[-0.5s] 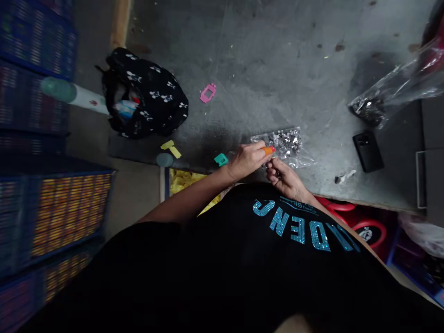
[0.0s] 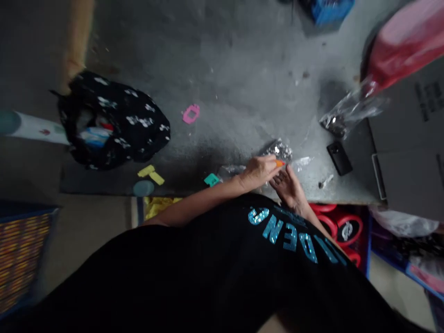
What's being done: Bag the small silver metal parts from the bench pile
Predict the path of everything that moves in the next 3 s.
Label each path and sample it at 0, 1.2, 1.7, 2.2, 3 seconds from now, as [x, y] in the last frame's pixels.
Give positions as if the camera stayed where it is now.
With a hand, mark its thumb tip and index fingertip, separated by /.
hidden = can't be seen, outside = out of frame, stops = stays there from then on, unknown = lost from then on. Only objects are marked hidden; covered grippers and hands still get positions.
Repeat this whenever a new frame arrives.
orange tool with red tip: [279, 164] [263, 157] [255, 153] [295, 165] [233, 178]
clear plastic bag of silver metal parts: [279, 152] [275, 153] [269, 162] [277, 176] [304, 187]
left hand: [282, 171]/[279, 172] [270, 160]/[270, 157] [263, 170]/[256, 164] [294, 185]/[292, 180] [232, 190]/[233, 181]
right hand: [286, 169]/[281, 169] [282, 164]/[283, 146] [289, 154]/[283, 157] [271, 188]/[270, 174] [301, 185]/[301, 180]

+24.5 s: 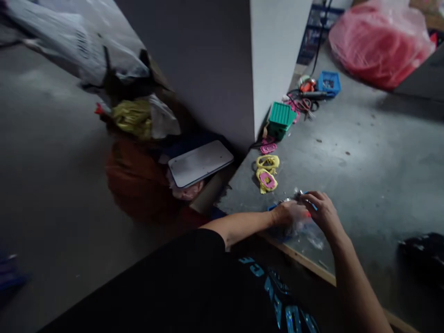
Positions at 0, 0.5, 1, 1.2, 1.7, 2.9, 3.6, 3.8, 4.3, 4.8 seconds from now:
orange tool with red tip: [306, 214] [300, 216] [300, 217] [303, 214] [282, 205] [284, 207] [279, 203] [281, 197] [275, 197] [214, 239]
small blue plastic basket: [288, 211] [288, 211] [288, 211] [288, 211] [293, 214] [291, 213] [299, 215] [300, 212] [295, 213] [288, 215]
left hand: [303, 219]/[307, 216] [292, 233]/[307, 212] [294, 223]/[306, 216] [293, 230]/[308, 212] [280, 223]/[285, 202] [282, 211]/[283, 210] [278, 226]/[279, 207] [280, 224]/[283, 201] [283, 219]/[279, 194] [213, 245]/[219, 237]
right hand: [306, 205]/[300, 202] [304, 202]/[300, 198] [305, 202]/[302, 204] [316, 208]/[315, 202] [287, 249]/[286, 245] [295, 244]/[290, 242] [287, 247]/[282, 228] [286, 240]/[280, 224] [285, 241]/[280, 226] [280, 235]/[286, 228]

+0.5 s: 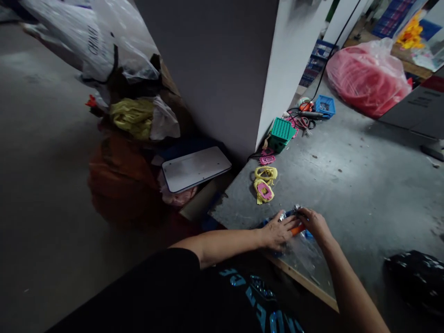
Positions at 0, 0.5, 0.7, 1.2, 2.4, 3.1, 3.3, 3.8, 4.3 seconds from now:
orange tool with red tip: [297, 229] [296, 231] [300, 227] [280, 217] [282, 219] [276, 215] [279, 209] [273, 209] [207, 249]
small blue plastic basket: [288, 227] [288, 227] [288, 227] [292, 227] [290, 226] [296, 228] [297, 225] [293, 226] [285, 228]
left hand: [288, 246]/[304, 226] [290, 237]/[302, 230] [289, 244]/[304, 226] [277, 236]/[283, 215] [280, 224]/[280, 222] [275, 239]/[276, 219] [276, 237]/[281, 213] [280, 232]/[277, 206] [206, 256]/[212, 248]
right hand: [301, 216]/[297, 211] [301, 216]/[298, 217] [314, 222]/[312, 216] [286, 263]/[284, 259] [293, 258]/[287, 256] [282, 261]/[278, 241] [282, 254]/[276, 237] [281, 255]/[277, 239] [276, 249]/[281, 241]

